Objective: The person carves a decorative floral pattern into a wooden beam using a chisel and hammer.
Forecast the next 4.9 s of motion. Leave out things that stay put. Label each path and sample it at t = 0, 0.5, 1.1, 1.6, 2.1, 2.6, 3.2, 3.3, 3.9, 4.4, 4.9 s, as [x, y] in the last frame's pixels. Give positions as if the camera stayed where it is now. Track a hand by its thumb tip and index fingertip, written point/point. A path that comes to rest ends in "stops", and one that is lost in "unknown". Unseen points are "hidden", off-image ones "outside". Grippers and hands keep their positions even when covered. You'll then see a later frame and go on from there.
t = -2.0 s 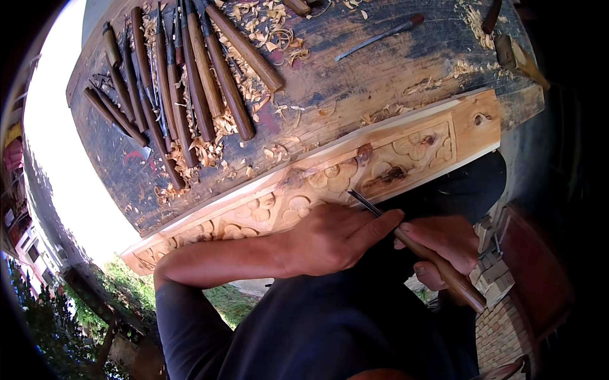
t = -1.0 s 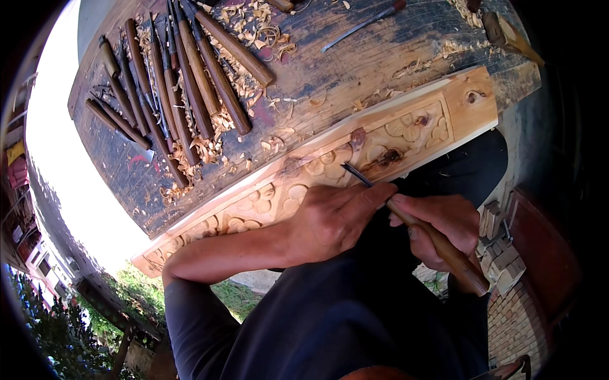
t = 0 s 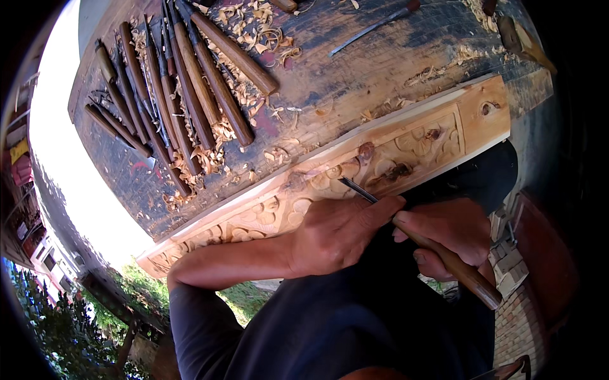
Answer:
wood-handled carving gouge: [420, 238] [377, 283] [341, 280] [339, 280] [336, 281] [332, 284] [321, 278] [325, 278] [341, 287] [328, 278] [403, 279]
left hand: [368, 217]/[396, 193] [352, 235]/[378, 221] [326, 243]/[334, 214] [320, 243]/[331, 211] [321, 241]/[332, 208] [319, 240]/[331, 207] [313, 236]/[328, 206] [314, 237]/[329, 205] [322, 242]/[331, 210] [318, 236]/[327, 209] [335, 233]/[340, 204]
right hand: [416, 250]/[407, 213] [357, 275]/[374, 256] [328, 258]/[341, 243] [327, 256]/[340, 240] [322, 259]/[337, 239] [324, 263]/[331, 239] [321, 260]/[329, 236] [316, 259]/[329, 235] [326, 263]/[338, 237] [325, 254]/[329, 235] [378, 271]/[397, 251]

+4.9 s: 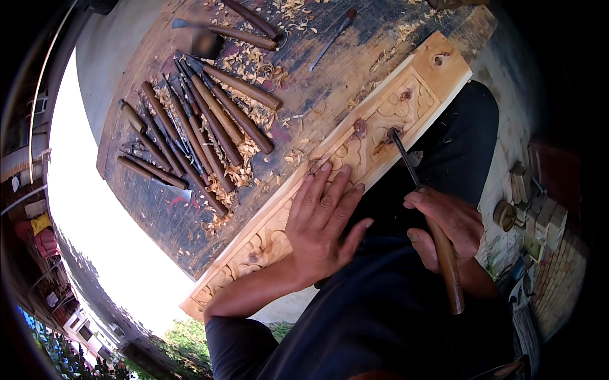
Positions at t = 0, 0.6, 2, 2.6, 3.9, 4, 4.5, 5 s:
wood-handled carving gouge: [433, 220] [416, 223] [412, 221] [421, 224] [413, 220] stops
left hand: [364, 217]/[357, 184] [376, 208]/[375, 180] [384, 218]/[382, 172] [388, 224]/[392, 182] [386, 227]/[380, 180] [386, 228]/[380, 180] [384, 226]/[376, 179] [380, 224]/[373, 176]
right hand: [408, 225]/[415, 193] [407, 217]/[396, 186] [397, 209]/[388, 186] [407, 216]/[402, 191] [406, 216]/[397, 188] [406, 216]/[397, 188] [399, 210]/[390, 184] [398, 206]/[387, 181]

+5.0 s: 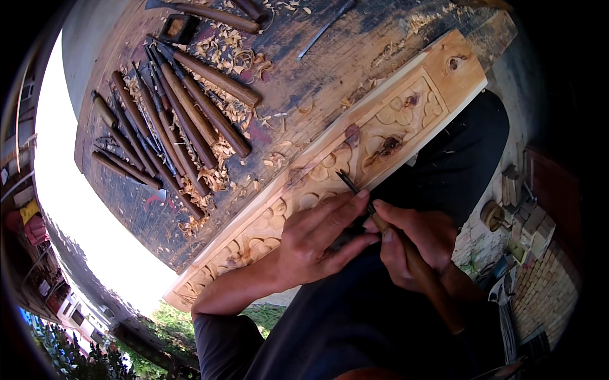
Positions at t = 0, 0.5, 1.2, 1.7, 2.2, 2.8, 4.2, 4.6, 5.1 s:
wood-handled carving gouge: [403, 247] [398, 241] [420, 231] [421, 229] [422, 227] [409, 224] [383, 267] [376, 272] [373, 264]
left hand: [365, 236]/[363, 189] [365, 229]/[362, 193] [391, 230]/[386, 174] [390, 229]/[387, 173] [389, 226]/[382, 168] [391, 231]/[384, 179] [361, 267]/[343, 204] [358, 265]/[339, 202] [354, 263]/[338, 212]
right hand: [388, 227]/[379, 200] [384, 226]/[378, 201] [404, 219]/[397, 196] [402, 220]/[396, 193] [395, 215]/[386, 190] [401, 221]/[391, 197] [357, 248]/[361, 216] [353, 244]/[351, 212] [355, 247]/[352, 214]

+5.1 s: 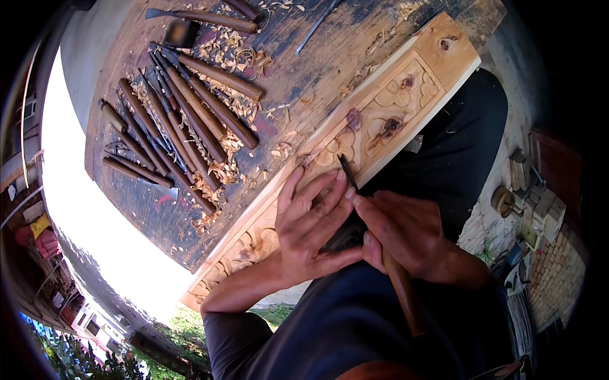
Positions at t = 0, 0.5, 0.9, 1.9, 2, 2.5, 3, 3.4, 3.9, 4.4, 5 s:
wood-handled carving gouge: [384, 245] [390, 227] [445, 219] outside outside [224, 22] [497, 73] [491, 113] [476, 83] [402, 30] [399, 41]
carved wooden beam: [310, 173] [310, 173] [310, 173] [310, 173] [310, 173] [310, 173] [310, 173] [310, 173] [310, 173] [287, 182] [287, 179]
left hand: [366, 248]/[346, 197] [370, 234]/[357, 191] [366, 229]/[363, 215] [358, 207]/[341, 187] [310, 204]/[284, 190] [251, 199]/[223, 203] [251, 177]/[221, 176] [252, 167]/[219, 164] [248, 198]/[212, 195] [242, 222]/[223, 216] [248, 228]/[227, 219]
right hand: [365, 230]/[360, 196] [374, 218]/[369, 193] [433, 223]/[419, 193] [221, 13]/[217, 12] [197, 13]/[199, 15] [207, 38]/[204, 21] [483, 56]/[492, 46] [489, 97]/[493, 92] [464, 78]/[476, 69] [397, 32]/[394, 12] [393, 40]/[384, 22]

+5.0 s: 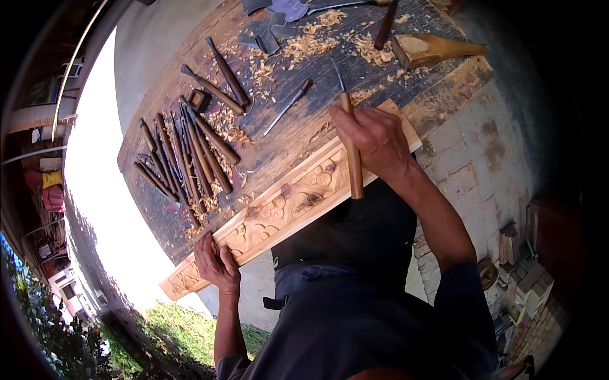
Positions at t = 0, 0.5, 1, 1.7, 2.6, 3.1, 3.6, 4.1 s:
wood-handled carving gouge: [350, 128] [382, 146] [375, 137] [380, 180] [341, 230] [346, 240] [340, 239] [341, 238]
carved wooden beam: [252, 218] [264, 227] [262, 219] stops
left hand: [223, 243]/[211, 233] [224, 244]/[213, 231] [223, 234]/[212, 223] [271, 246]/[248, 223] [321, 227]/[317, 201] [320, 224]/[313, 206] [318, 218]/[310, 206] [321, 218]/[310, 208]
right hand: [347, 126]/[338, 113] [369, 137]/[361, 123] [360, 127]/[354, 116] [357, 196]/[369, 133] [332, 244]/[326, 214] [335, 242]/[316, 224] [332, 233]/[307, 223] [331, 235]/[307, 223]

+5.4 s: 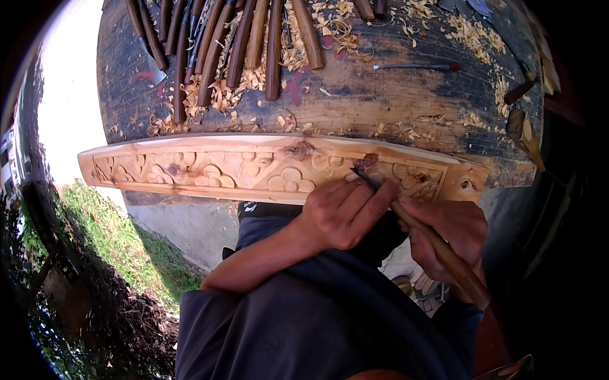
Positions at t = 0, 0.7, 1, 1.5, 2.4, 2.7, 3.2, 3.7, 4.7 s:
wood-handled carving gouge: [424, 231] [426, 233] [426, 224] [436, 208] [435, 213] [432, 212] [434, 221] [437, 200] [440, 207]
left hand: [374, 194]/[392, 178] [370, 197]/[386, 173] [370, 194]/[386, 168] [373, 198]/[387, 166] [375, 191]/[400, 170] [374, 188]/[397, 167] [373, 183]/[392, 166] [374, 193]/[389, 164] [375, 184]/[394, 162]
right hand: [418, 225]/[405, 199] [413, 217]/[400, 193] [413, 211]/[401, 186] [420, 201]/[402, 181] [424, 207]/[414, 187] [423, 205]/[411, 187] [410, 206]/[404, 185] [419, 195]/[404, 178] [422, 201]/[409, 178]

